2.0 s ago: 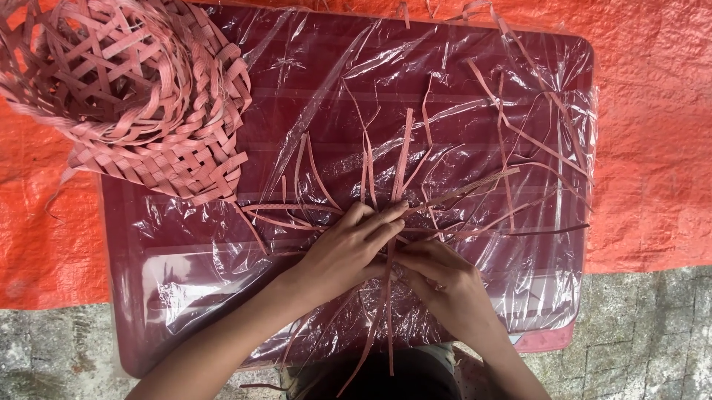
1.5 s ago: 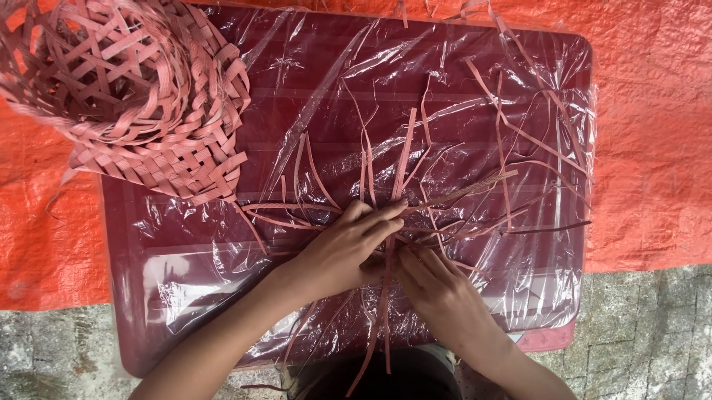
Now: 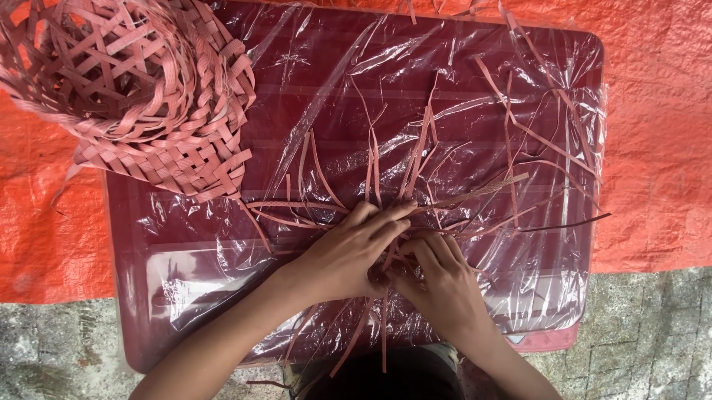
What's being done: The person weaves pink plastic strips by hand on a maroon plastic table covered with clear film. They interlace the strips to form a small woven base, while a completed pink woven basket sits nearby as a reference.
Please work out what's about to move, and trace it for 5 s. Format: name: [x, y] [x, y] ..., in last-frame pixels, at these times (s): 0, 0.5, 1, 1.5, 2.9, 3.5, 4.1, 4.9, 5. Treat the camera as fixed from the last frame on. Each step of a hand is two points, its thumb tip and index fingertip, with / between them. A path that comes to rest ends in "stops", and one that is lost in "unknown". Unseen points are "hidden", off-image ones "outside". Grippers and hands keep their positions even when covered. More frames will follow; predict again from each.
left hand: [388, 295]/[410, 222] [385, 308]/[409, 221] [395, 314]/[410, 220] [392, 305]/[411, 221] [392, 294]/[414, 222] [399, 294]/[415, 222] [401, 276]/[409, 224] [386, 279]/[414, 224] [386, 276]/[415, 225]
right hand: [395, 275]/[402, 254] [389, 288]/[403, 260] [379, 300]/[403, 260] [388, 292]/[397, 265] [393, 292]/[398, 271] [396, 295]/[396, 261] [400, 292]/[401, 269] [407, 293]/[405, 265] [406, 296]/[407, 265]

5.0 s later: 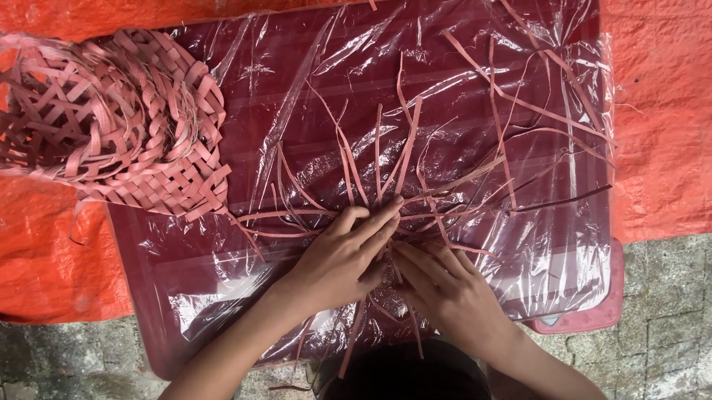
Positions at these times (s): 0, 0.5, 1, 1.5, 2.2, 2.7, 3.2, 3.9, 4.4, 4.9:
right hand: [397, 293]/[393, 261] [411, 270]/[406, 256] [412, 260]/[416, 256] [421, 272]/[430, 259] [412, 260]/[417, 251] [429, 270]/[431, 266] [431, 283]/[443, 275] [439, 291]/[448, 271] [425, 283]/[436, 273] [425, 339]/[443, 299]

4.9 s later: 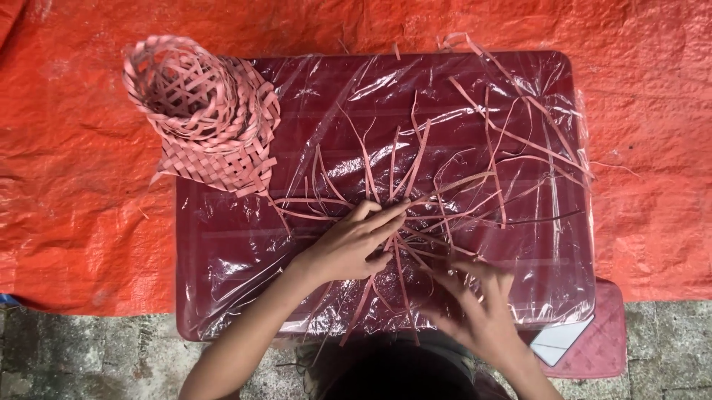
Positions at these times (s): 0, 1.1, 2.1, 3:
right hand: [421, 314]/[439, 272] [424, 332]/[443, 301] [427, 348]/[452, 296] [394, 264]/[392, 244]

